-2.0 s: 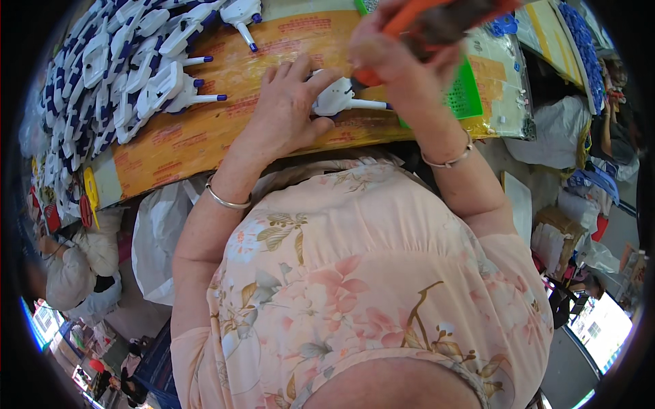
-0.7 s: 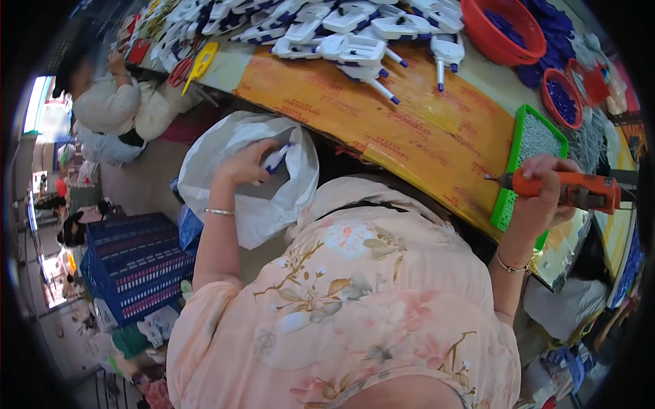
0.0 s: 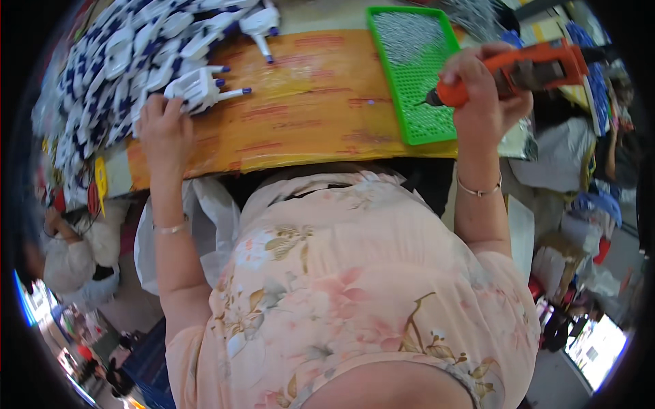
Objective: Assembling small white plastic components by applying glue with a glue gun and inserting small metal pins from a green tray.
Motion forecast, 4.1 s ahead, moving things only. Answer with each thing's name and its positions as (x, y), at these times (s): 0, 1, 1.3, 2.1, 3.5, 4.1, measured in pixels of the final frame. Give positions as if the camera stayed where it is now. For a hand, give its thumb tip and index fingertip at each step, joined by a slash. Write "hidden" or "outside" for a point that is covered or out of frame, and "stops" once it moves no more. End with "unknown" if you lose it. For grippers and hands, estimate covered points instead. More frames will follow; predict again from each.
orange electric screwdriver: (517, 74) (508, 65) (498, 61) (438, 52) (500, 58) (500, 66)
white and blue plastic nozzle part: (188, 86) (347, 116) (353, 117) (356, 118) hidden (356, 102)
left hand: (180, 117)/(181, 101) (329, 136)/(332, 92) (339, 140)/(348, 98) (341, 139)/(351, 100) unknown
right hand: (451, 60)/(477, 46) (460, 51)/(482, 41) (448, 67)/(485, 25) (366, 59)/(398, 29) (459, 43)/(479, 37) (441, 48)/(470, 30)

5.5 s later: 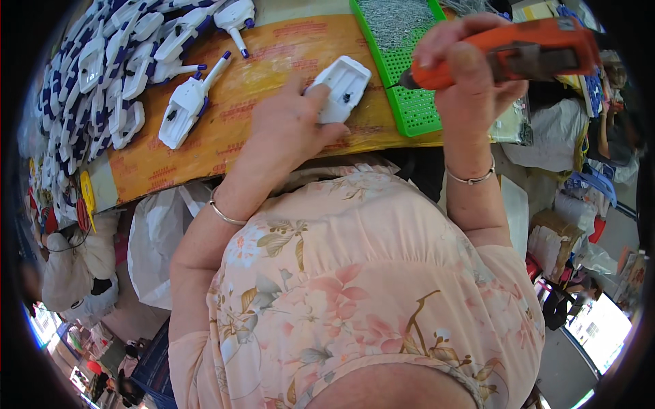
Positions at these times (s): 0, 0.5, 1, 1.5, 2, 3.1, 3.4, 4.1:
orange electric screwdriver: (507, 55) (510, 49) (505, 51) (496, 50) (423, 24) (480, 26) (514, 63) (463, 52)
white and blue plastic nozzle part: (334, 92) (285, 77) (308, 93) (321, 97) (323, 99) (316, 95) (278, 114) (190, 235)
left hand: (336, 129)/(327, 98) (294, 106)/(279, 100) (307, 120)/(299, 100) (323, 117)/(328, 76) (325, 118)/(330, 77) (313, 113)/(325, 69) (276, 138)/(297, 80) (182, 215)/(172, 187)
right hand: (453, 47)/(460, 23) (463, 34)/(487, 27) (462, 37)/(483, 29) (415, 34)/(434, 8) (343, 37)/outside (400, 12)/outside (460, 46)/(486, 24) (407, 50)/(427, 20)

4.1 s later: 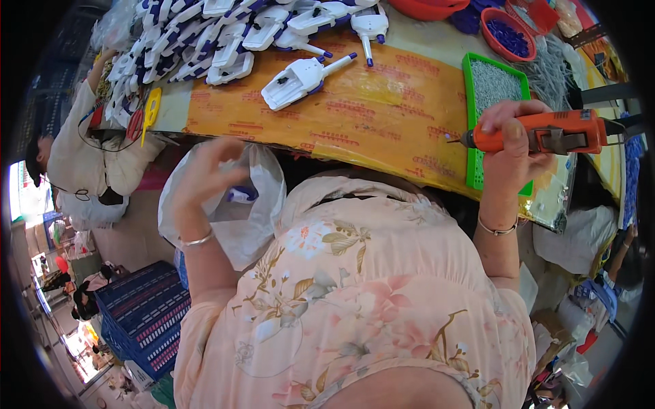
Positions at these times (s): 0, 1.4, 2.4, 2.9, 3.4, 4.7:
orange electric screwdriver: (540, 134) (569, 144) (534, 122) (495, 117) (566, 137) (542, 128)
white and blue plastic nozzle part: (298, 81) (420, 137) (420, 140) (414, 144) (408, 132) (426, 140)
left hand: (242, 172)/(243, 143) (402, 156)/(422, 119) (408, 157)/(426, 124) (408, 158)/(426, 129) (414, 127)/(397, 96) (408, 154)/(424, 122)
right hand: (506, 118)/(523, 101) (542, 128)/(561, 126) (505, 106)/(500, 84) (422, 130)/(449, 107) (540, 110)/(560, 109) (496, 119)/(513, 87)

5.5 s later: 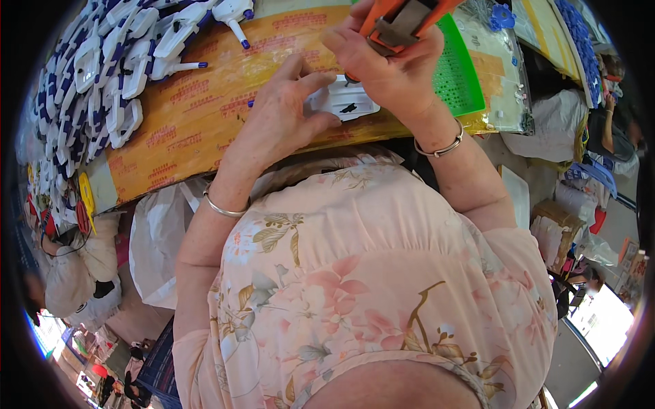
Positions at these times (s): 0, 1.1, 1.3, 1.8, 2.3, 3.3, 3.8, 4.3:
orange electric screwdriver: (399, 22) (498, 43) (494, 41) (515, 55) (450, 42) (513, 63) (469, 58) (466, 55)
white and blue plastic nozzle part: (336, 98) (332, 93) (333, 93) (340, 90) (335, 91) (321, 91) (169, 204) (165, 212)
left hand: (329, 120)/(333, 78) (329, 122)/(331, 107) (330, 121)/(331, 106) (337, 117)/(340, 102) (340, 121)/(342, 104) (313, 119)/(303, 70) (152, 227)/(173, 188) (178, 217)/(178, 206)
right hand: (303, 62)/(339, 3) (448, 25)/(470, 16) (460, 35)/(482, 24) (447, 29)/(485, 11) (361, 62)/(390, 33) (458, 56)/(481, 20) (452, 60)/(451, 27) (420, 58)/(433, 24)

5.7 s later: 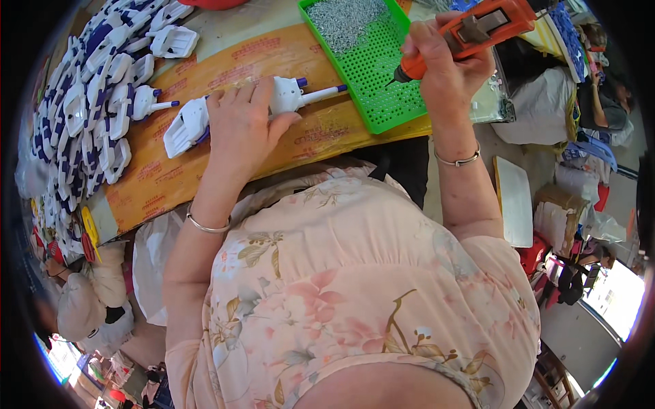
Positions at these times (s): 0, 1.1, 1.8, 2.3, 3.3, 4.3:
orange electric screwdriver: (469, 35) (472, 37) (388, 31) (342, 48) (463, 38) (381, 24)
white and blue plastic nozzle part: (274, 97) (291, 119) (295, 119) (298, 119) (291, 122) (306, 108)
left hand: (285, 120)/(272, 85) (293, 139)/(293, 97) (299, 139)/(299, 96) (302, 138)/(301, 98) (275, 113)/(269, 86) (302, 131)/(294, 90)
right hand: (421, 28)/(436, 20) (417, 21)/(442, 6) (280, 73)/(322, 17) (267, 113)/(272, 79) (414, 31)/(435, 16) (282, 52)/outside

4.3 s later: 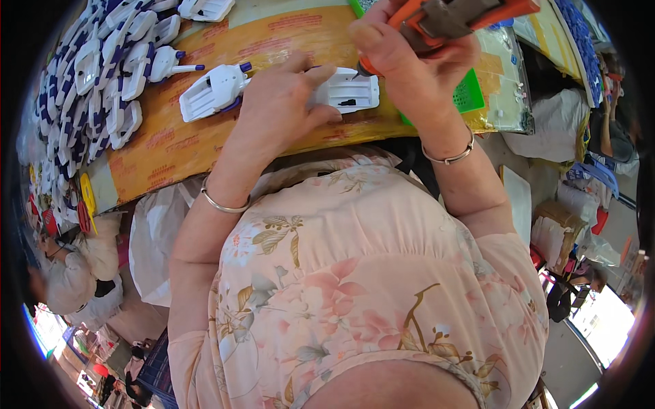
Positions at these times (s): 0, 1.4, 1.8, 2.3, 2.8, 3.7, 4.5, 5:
orange electric screwdriver: (440, 22) (506, 49) (505, 53) (510, 53) (448, 36) (498, 39) (512, 61) (507, 63)
white and blue plastic nozzle part: (340, 91) (343, 85) (345, 85) (344, 80) (344, 82) (336, 51) (328, 47) (328, 47)
white and blue plastic nozzle part: (218, 89) (218, 89) (218, 89) (218, 89) (218, 89) (218, 89) (332, 107) (330, 101)
left hand: (331, 114)/(328, 71) (328, 110)/(342, 92) (335, 109)/(339, 92) (338, 105)/(340, 88) (341, 110)/(341, 95) (341, 77)/(336, 35) (330, 133)/(342, 87) (330, 127)/(337, 81)
right hand: (337, 28)/outside (463, 32)/(482, 23) (460, 39)/(480, 24) (451, 32)/(477, 7) (353, 51)/(400, 3) (447, 34)/(454, 1) (469, 50)/(482, 36) (462, 53)/(477, 40)

